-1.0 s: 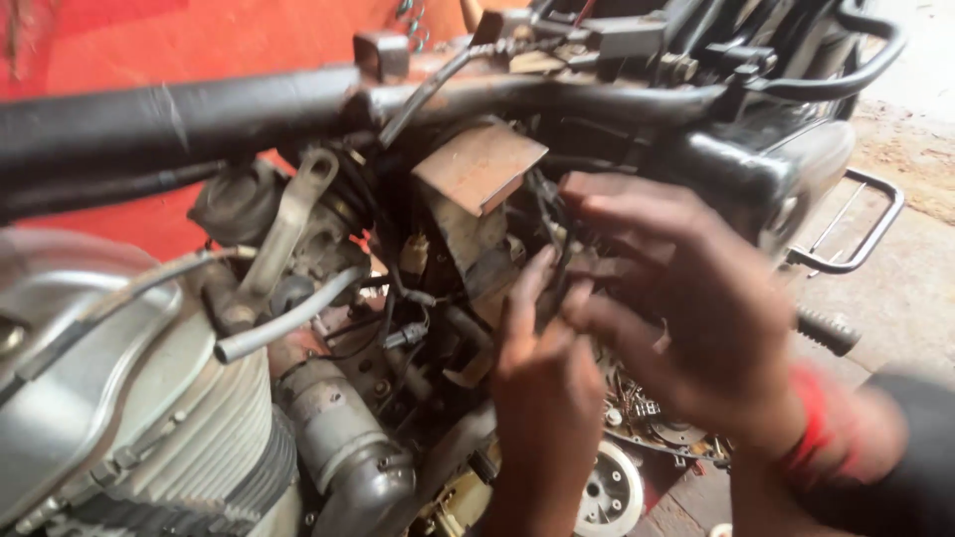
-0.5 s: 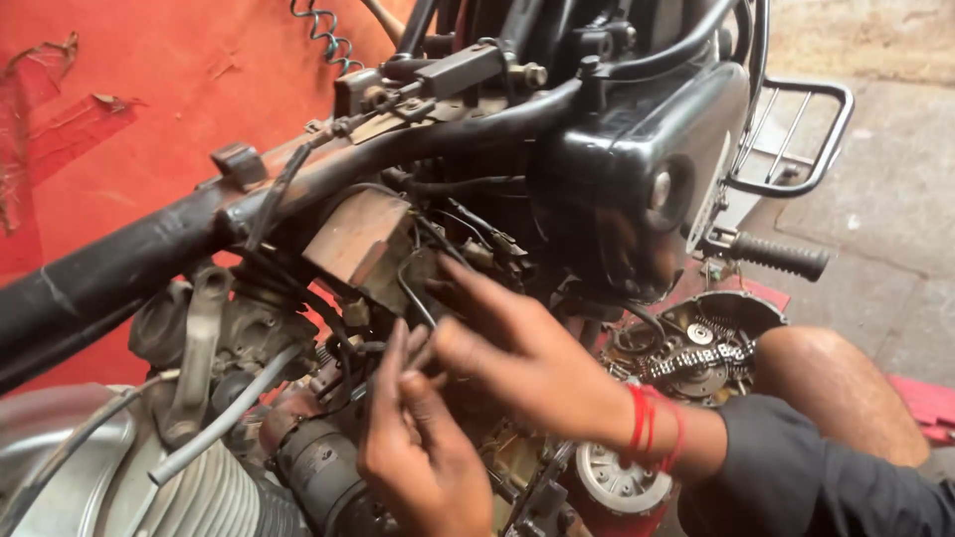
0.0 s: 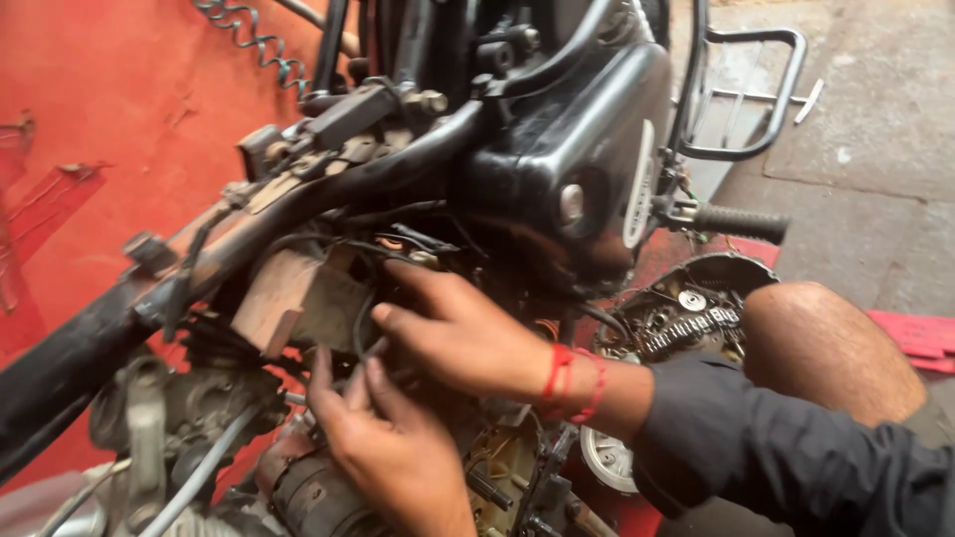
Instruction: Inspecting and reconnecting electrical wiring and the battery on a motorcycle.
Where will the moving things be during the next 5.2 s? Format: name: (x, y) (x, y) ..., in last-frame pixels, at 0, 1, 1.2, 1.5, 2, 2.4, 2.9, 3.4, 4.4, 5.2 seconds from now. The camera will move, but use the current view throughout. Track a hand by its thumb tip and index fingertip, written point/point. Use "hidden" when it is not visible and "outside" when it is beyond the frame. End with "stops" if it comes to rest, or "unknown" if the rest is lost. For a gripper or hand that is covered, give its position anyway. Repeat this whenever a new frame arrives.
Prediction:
black and grey wires with connectors: (363, 321) (426, 312) (408, 315) (361, 329) (386, 326) (386, 321) (353, 320) (358, 355) (400, 332) (356, 403)
left hand: (376, 358)/(349, 334) (440, 344)/(422, 320) (430, 338)/(421, 315) (350, 362)/(382, 327) (447, 367)/(390, 336) (442, 377)/(333, 359) (337, 393)/(282, 373) (374, 406)/(282, 374) (452, 400)/(397, 307) (372, 413)/(394, 374)
right hand: (382, 313)/(387, 264) (480, 427)/(458, 372) (541, 418)/(522, 359) (544, 369)/(533, 315) (499, 324)/(488, 276) (446, 315)/(444, 234) (431, 306)/(399, 256) (425, 310)/(412, 274) (463, 349)/(431, 301) (421, 489)/(412, 455)

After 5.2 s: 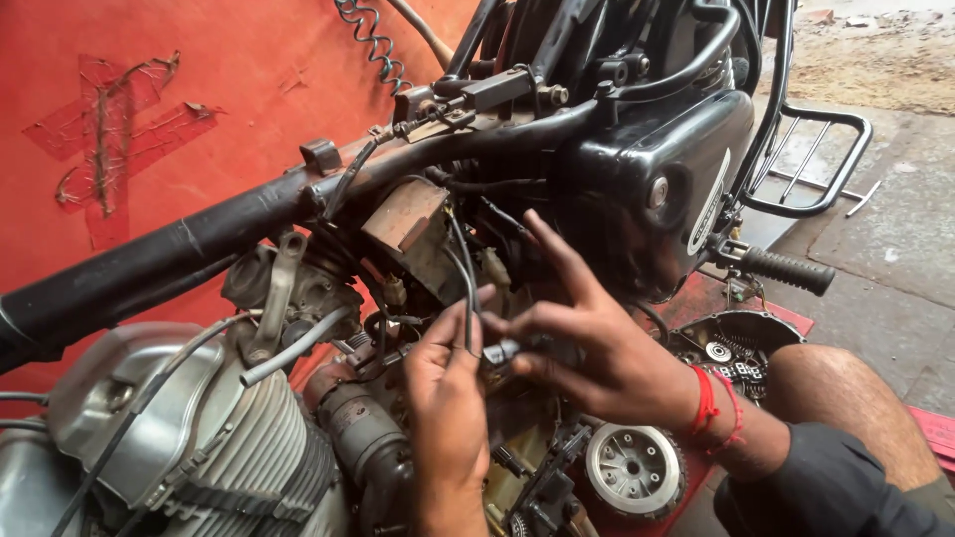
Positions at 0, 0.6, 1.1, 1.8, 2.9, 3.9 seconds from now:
black and grey wires with connectors: (470, 298) (506, 302) (501, 293) (453, 267) (490, 276) (426, 299)
finned metal regulator rectifier: hidden (546, 376) (521, 405) (487, 324) (544, 375) (410, 424)
left hand: (471, 317)/(491, 294) (582, 380)/(507, 346) (538, 417)/(485, 373) (477, 365)/(453, 324) (461, 360)/(457, 329) (374, 392)/(428, 370)
right hand: (519, 364)/(520, 333) (567, 367)/(546, 334) (588, 311)/(558, 297) (527, 374)/(516, 336) (538, 345)/(521, 318) (512, 394)/(503, 356)

